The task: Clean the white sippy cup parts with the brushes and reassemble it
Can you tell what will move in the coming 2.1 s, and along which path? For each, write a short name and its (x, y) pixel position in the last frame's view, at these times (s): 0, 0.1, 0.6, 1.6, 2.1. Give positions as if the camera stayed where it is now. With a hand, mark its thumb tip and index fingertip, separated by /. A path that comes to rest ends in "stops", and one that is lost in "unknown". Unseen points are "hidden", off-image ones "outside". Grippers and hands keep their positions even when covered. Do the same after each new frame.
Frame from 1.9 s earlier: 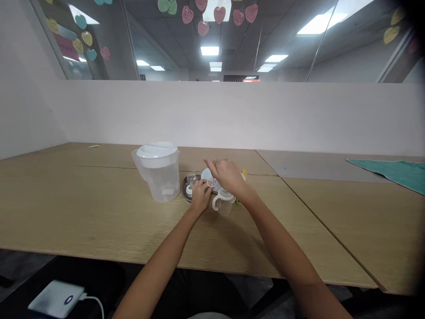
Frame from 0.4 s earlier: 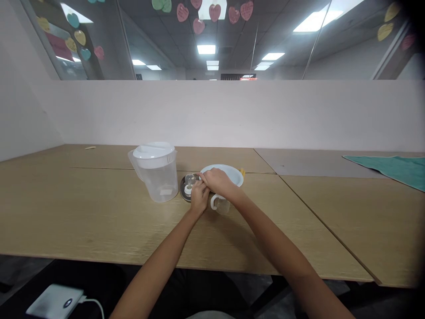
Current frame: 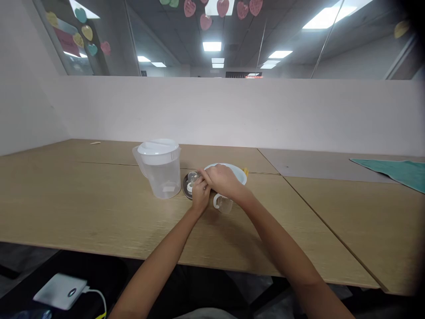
right hand: (201, 174)/(204, 178) (201, 174)/(206, 179) (205, 171)/(210, 175) (216, 256)/(218, 287) (226, 222)/(229, 218)

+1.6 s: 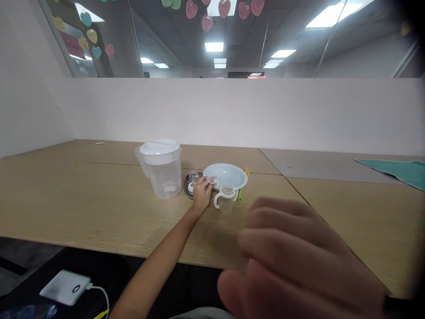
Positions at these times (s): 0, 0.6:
right hand: (211, 253)/(213, 284) (222, 221)/(225, 217)

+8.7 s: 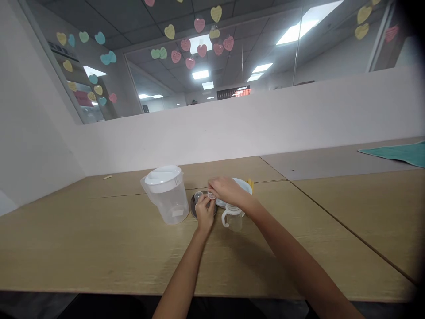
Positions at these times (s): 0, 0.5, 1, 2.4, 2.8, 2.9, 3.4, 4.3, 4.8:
thin wire straw brush: hidden (208, 192) (212, 194) (232, 174) (233, 189) (232, 193) hidden hidden hidden
clear straw with round valve disc: (211, 195) (213, 194) (213, 198) (220, 202) (220, 201) (219, 200) (215, 196) (224, 190) (224, 185)
left hand: (215, 198)/(218, 199) (217, 199)/(219, 201) (218, 200)/(221, 204) (221, 203)/(225, 204) (222, 202)/(225, 203) (221, 202)/(225, 203) (217, 200)/(221, 197) (199, 205)/(204, 197) (200, 205)/(201, 194)
right hand: (212, 189)/(213, 192) (212, 184)/(214, 185) (211, 193)/(214, 196) (236, 162)/(237, 166) (238, 178)/(240, 173) (239, 178)/(242, 170) (218, 198)/(214, 197) (227, 191)/(226, 194) (223, 183)/(222, 187)

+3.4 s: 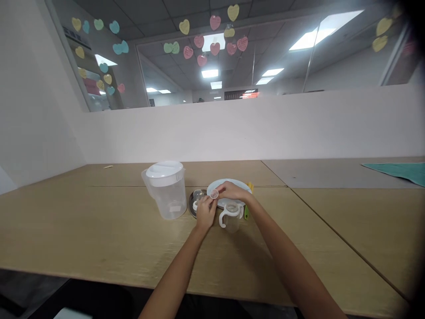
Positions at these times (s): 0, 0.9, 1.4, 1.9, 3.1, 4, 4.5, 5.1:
clear straw with round valve disc: (214, 195) (224, 190) (225, 185) (230, 193) (233, 215) stops
white screw lid with spout: (196, 206) (199, 203) (199, 202) (200, 200) (214, 189) (208, 196) (207, 195) (208, 202)
left hand: (216, 199)/(219, 197) (197, 203)/(203, 195) (198, 202)/(200, 192) (199, 198)/(202, 189) (209, 195)/(208, 193) (207, 198)/(209, 198) (207, 199)/(210, 196) (210, 204)/(209, 204)
right hand: (217, 197)/(213, 196) (226, 191)/(225, 194) (223, 183)/(223, 187) (233, 199)/(222, 188) (217, 194)/(208, 186) (211, 196)/(208, 195) (211, 199)/(209, 196) (209, 213)/(208, 202)

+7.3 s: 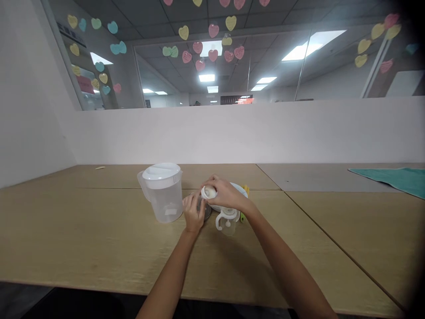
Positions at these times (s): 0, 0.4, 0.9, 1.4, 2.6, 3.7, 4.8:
white screw lid with spout: (209, 192) (240, 188) (228, 204) stops
left hand: (203, 200)/(199, 191) (226, 217)/(213, 192) (231, 217)/(220, 194) (231, 218)/(223, 196) (229, 219)/(225, 199) (231, 218)/(224, 198) (230, 219)/(225, 202)
right hand: (209, 198)/(203, 187) (236, 191)/(239, 180) (226, 208)/(225, 199) (232, 210)/(226, 202) (227, 210)/(229, 202) (235, 206)/(232, 192) (233, 213)/(231, 213)

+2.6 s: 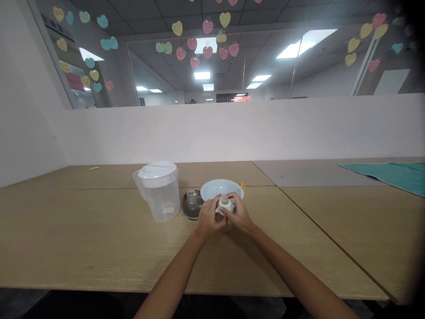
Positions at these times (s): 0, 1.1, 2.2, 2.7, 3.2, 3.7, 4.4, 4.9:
left hand: (226, 216)/(222, 196) (228, 214)/(221, 195) (227, 215)/(221, 200) (226, 214)/(220, 197) (225, 215)/(221, 197) (225, 215)/(221, 199) (204, 202)/(200, 194) (201, 202)/(197, 193)
right hand: (223, 207)/(226, 199) (231, 203)/(228, 190) (229, 210)/(227, 209) (232, 203)/(230, 199) (227, 206)/(223, 197) (222, 205)/(224, 201) stops

